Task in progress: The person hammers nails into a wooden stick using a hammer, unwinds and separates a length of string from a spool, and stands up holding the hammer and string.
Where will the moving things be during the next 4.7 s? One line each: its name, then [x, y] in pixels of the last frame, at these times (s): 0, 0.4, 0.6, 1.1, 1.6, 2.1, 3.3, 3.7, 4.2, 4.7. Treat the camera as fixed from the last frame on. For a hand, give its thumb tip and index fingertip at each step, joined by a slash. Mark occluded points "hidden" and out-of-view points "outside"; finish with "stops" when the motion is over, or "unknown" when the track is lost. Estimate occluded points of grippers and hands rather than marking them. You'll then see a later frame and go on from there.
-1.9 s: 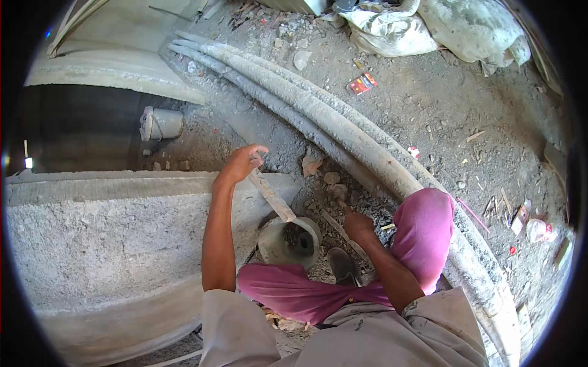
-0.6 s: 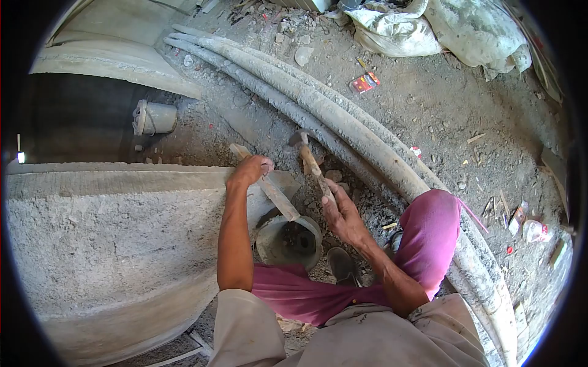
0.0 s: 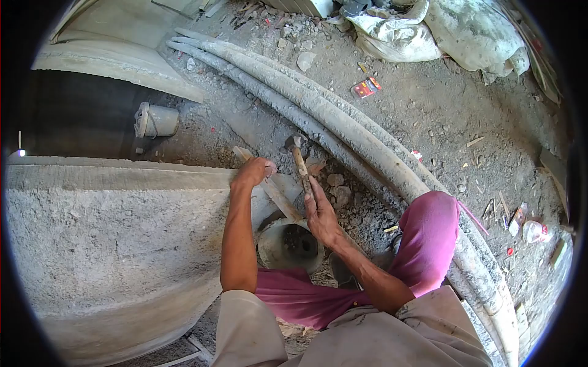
claw hammer with wooden handle: [301, 165] [310, 162] [307, 160] [313, 162] [316, 158] [292, 170] [293, 171] [288, 173] [314, 148] [329, 147]
left hand: [271, 170]/[273, 168] [270, 171]/[271, 171] [268, 171]/[269, 172] [269, 172]/[269, 173] [277, 201]/[269, 197] [264, 193]/[285, 192] stops
right hand: [308, 197]/[310, 182] [316, 191]/[321, 174] [315, 191]/[317, 173] [316, 196]/[319, 179] [323, 189]/[325, 172] [305, 197]/[306, 178] [310, 197]/[310, 180] [307, 196]/[306, 177] [313, 189]/[316, 172] [315, 190]/[321, 171]

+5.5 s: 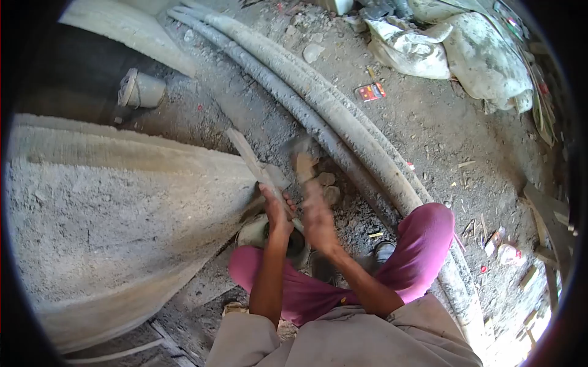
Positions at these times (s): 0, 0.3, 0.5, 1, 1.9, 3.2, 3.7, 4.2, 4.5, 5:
claw hammer with wooden handle: [304, 167] [338, 153] [298, 170] [342, 158] [357, 146] [292, 176] [313, 163] [353, 141] [299, 167] [353, 143]
right hand: [315, 201]/[319, 182] [338, 190]/[342, 174] [312, 202]/[317, 180] [331, 197]/[333, 184] [342, 190]/[345, 175] [316, 204]/[323, 185] [323, 196]/[327, 176] [345, 181]/[352, 161] [314, 202]/[315, 179] [340, 185]/[336, 170]

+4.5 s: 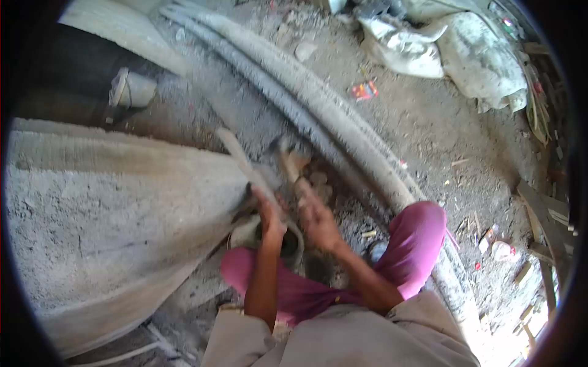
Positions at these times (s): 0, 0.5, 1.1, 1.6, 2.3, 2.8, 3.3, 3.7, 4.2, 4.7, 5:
claw hammer with wooden handle: [291, 167] [346, 142] [284, 175] [294, 167] [283, 175] [320, 146] [378, 126] [375, 124] [283, 179] [281, 170] [282, 182]
right hand: [307, 202]/[307, 180] [334, 186]/[329, 170] [309, 197]/[313, 175] [310, 200]/[312, 179] [324, 192]/[328, 171] [329, 190]/[330, 170] [357, 170]/[362, 151] [346, 172]/[351, 156] [315, 192]/[319, 174] [306, 197]/[305, 177] [313, 200]/[317, 181]

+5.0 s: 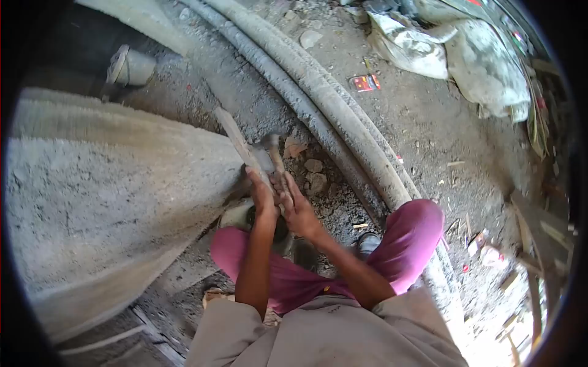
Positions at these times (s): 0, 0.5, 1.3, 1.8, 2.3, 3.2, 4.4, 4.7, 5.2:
claw hammer with wooden handle: [278, 165] [382, 128] [367, 138] [363, 137] [316, 191] [312, 193] [325, 196] stops
green spool of string: hidden hidden hidden hidden [268, 227] [269, 227] [123, 305] [132, 310] [153, 346]
length of white string: hidden hidden hidden hidden hidden hidden [246, 241] [254, 253] [306, 268]
left hand: [244, 169]/[268, 174] [246, 172]/[265, 172] [248, 170]/[256, 167] [249, 175]/[249, 170] [217, 224]/[220, 219] [280, 232]/[264, 219] [126, 303]/[126, 298] [132, 309]/[132, 306] [153, 341]/[151, 339]
right hand: [309, 186]/[315, 167] [382, 165]/[390, 148] [373, 177]/[378, 158] [370, 177]/[374, 157] [331, 217]/[331, 198] [324, 220]/[318, 199] [434, 136]/[431, 130] [464, 113]/[460, 108] [506, 55]/[503, 49]

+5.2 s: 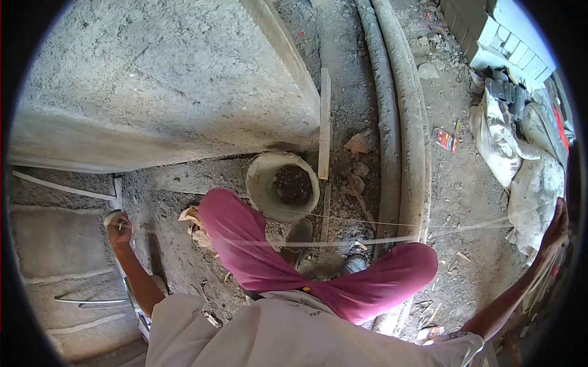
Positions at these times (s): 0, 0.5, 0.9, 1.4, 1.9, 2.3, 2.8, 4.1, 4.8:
green spool of string: [115, 220] [114, 210] [264, 213] [104, 189] [47, 248] [81, 279] [131, 278] hidden hidden
length of white string: [331, 243] [326, 211] [306, 246] [265, 184] [260, 188] [232, 228] [284, 222] [186, 286] [186, 256]
left hand: [118, 215]/[117, 212] [101, 220]/[112, 203] [208, 216]/[276, 191] [87, 219]/[104, 156] [47, 267]/[44, 235] [77, 284]/[75, 277] [122, 278]/[129, 274] [243, 215]/[249, 197] [104, 261]/[98, 258]
right hand: [560, 207]/[561, 201] [503, 235]/[501, 238] [328, 256]/[330, 245] [350, 195]/[350, 189] [366, 133]/[348, 145] [226, 102]/[217, 116] [358, 178]/[355, 171] outside/[145, 311] [285, 240]/[283, 234]

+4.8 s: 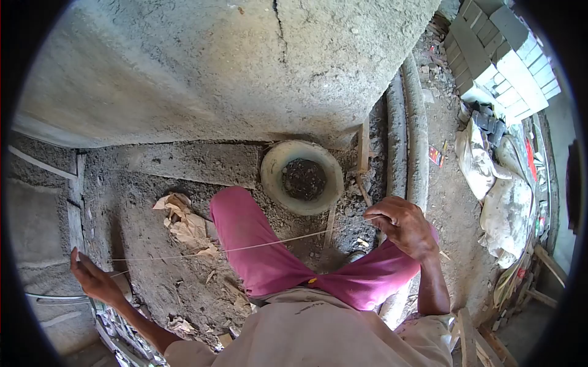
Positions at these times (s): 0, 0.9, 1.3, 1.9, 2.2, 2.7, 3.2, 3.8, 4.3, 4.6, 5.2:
claw hammer with wooden handle: [364, 191] [364, 191] [364, 191] [364, 191] [364, 191] [364, 191] [364, 191] [364, 191] [364, 192] [366, 196] [359, 217]
length of white string: [248, 248] [366, 205] [343, 207] [295, 173] [292, 168] [244, 224] [229, 245] [230, 237] [249, 235] [245, 236] hidden
left hand: [81, 257]/[71, 251] [352, 217]/[362, 190] [337, 208]/[343, 200] [276, 164]/[283, 158] [274, 161]/[282, 154] [205, 161]/[211, 159] [193, 187]/[198, 181] [192, 179]/[198, 172] [210, 168]/[214, 160] [207, 169]/[209, 160] [167, 211]/[172, 207]
right hand: [373, 220]/[371, 214] [367, 230]/[355, 224] [350, 215]/[331, 224] [309, 181]/[296, 191] [305, 177]/[290, 189] [314, 175]/[313, 173] [295, 188]/[293, 184] [315, 170]/[318, 167] [360, 198]/[367, 190] [364, 201]/[369, 197] [353, 238]/[355, 240]

